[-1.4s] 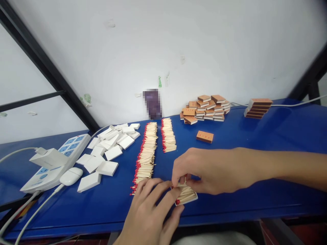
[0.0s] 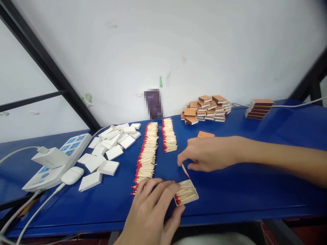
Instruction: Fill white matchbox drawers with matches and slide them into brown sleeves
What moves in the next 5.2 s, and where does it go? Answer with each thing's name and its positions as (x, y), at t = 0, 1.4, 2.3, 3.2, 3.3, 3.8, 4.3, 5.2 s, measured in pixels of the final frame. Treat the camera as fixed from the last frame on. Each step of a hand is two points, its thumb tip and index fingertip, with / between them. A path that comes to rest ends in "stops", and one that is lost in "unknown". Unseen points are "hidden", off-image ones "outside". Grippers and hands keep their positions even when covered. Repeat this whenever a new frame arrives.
white matchbox drawer: (186, 193) (187, 193) (186, 193) (188, 194) (189, 193) (185, 182) (186, 186) (187, 189)
red-tipped match: (185, 171) (183, 184) hidden hidden hidden hidden hidden hidden
left hand: (178, 201)/(182, 190) (181, 202)/(183, 195) (180, 202)/(184, 196) (181, 203)/(185, 191) (179, 203)/(186, 195) (178, 201)/(181, 184) (175, 201)/(180, 183) (175, 200)/(182, 189)
right hand: (191, 166)/(187, 170) (191, 188)/(193, 187) (194, 185)/(193, 183) (193, 183)/(196, 184) (193, 183)/(197, 184) (191, 196)/(191, 182) (192, 197)/(190, 182) (173, 153)/(172, 154)

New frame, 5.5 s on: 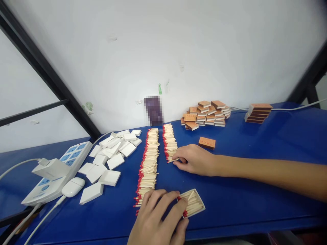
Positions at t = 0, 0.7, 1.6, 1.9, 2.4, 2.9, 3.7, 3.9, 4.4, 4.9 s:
white matchbox drawer: (192, 203) (192, 205) (195, 208) (195, 208) (195, 208) (195, 208) (198, 211) (198, 212) (198, 210) (196, 206)
small bunch of matches: (174, 161) (172, 165) (176, 165) (176, 165) (176, 165) (176, 165) (177, 166) (177, 166) (181, 169) (185, 167)
left hand: (181, 213)/(187, 203) (181, 214)/(187, 205) (186, 218)/(191, 209) (187, 216)/(191, 208) (187, 216)/(191, 208) (185, 217)/(190, 209) (188, 221)/(193, 212) (187, 222)/(194, 212) (186, 219)/(191, 199) (184, 213)/(188, 197)
right hand: (176, 163)/(176, 165) (179, 164)/(179, 168) (185, 162)/(178, 164) (186, 162)/(185, 167) (185, 163)/(183, 170) (184, 163)/(180, 169) unknown

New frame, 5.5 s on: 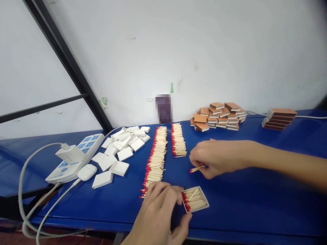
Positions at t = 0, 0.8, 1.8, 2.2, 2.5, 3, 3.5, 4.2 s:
brown matchbox sleeve: (218, 142) (218, 142) (218, 142) (214, 145) (218, 146) (216, 164) (213, 192) (204, 212)
small bunch of matches: (196, 169) (190, 192) hidden hidden hidden hidden hidden hidden
left hand: (180, 208)/(182, 206) (184, 207)/(188, 198) (185, 203)/(192, 194) (184, 207)/(197, 202) (188, 205)/(195, 194) (186, 204)/(191, 188) (184, 205)/(191, 190) (213, 239)/(195, 195)
right hand: (207, 170)/(207, 169) (203, 197)/(215, 203) (205, 189)/(198, 181) (217, 152)/(223, 150) (229, 157)/(214, 147) (218, 151)/(204, 145) (222, 204)/(205, 185) (214, 221)/(192, 205)

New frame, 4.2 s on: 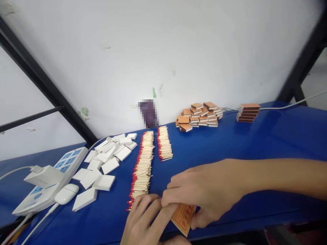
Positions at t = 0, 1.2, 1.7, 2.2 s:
brown matchbox sleeve: (183, 217) hidden hidden (247, 123)

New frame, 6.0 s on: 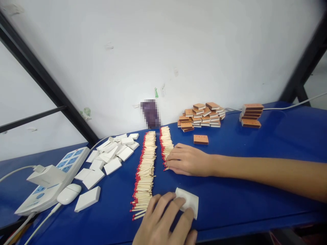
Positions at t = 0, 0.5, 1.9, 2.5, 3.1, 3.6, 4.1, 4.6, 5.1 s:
small bunch of matches: (169, 167) (170, 169) (172, 167) (172, 171) (173, 171) (175, 173) stops
right hand: (170, 169)/(168, 167) (171, 167)/(171, 164) (173, 167)/(172, 167) (179, 171)/(181, 172) (180, 172)/(182, 177) (183, 161)/(178, 161) (181, 162)/(178, 159) (178, 161)/(179, 162) (179, 163)/(178, 166)

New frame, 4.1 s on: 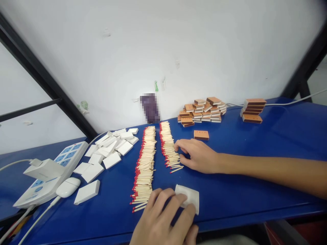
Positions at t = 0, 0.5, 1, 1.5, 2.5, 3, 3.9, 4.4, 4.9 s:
right hand: (182, 156)/(178, 153) (178, 155)/(179, 156) (180, 157)/(178, 160) (180, 170)/(183, 175) (182, 172)/(177, 177) (182, 175)/(181, 179) (181, 173)/(184, 175) (180, 169)/(178, 171) (180, 167)/(177, 171)

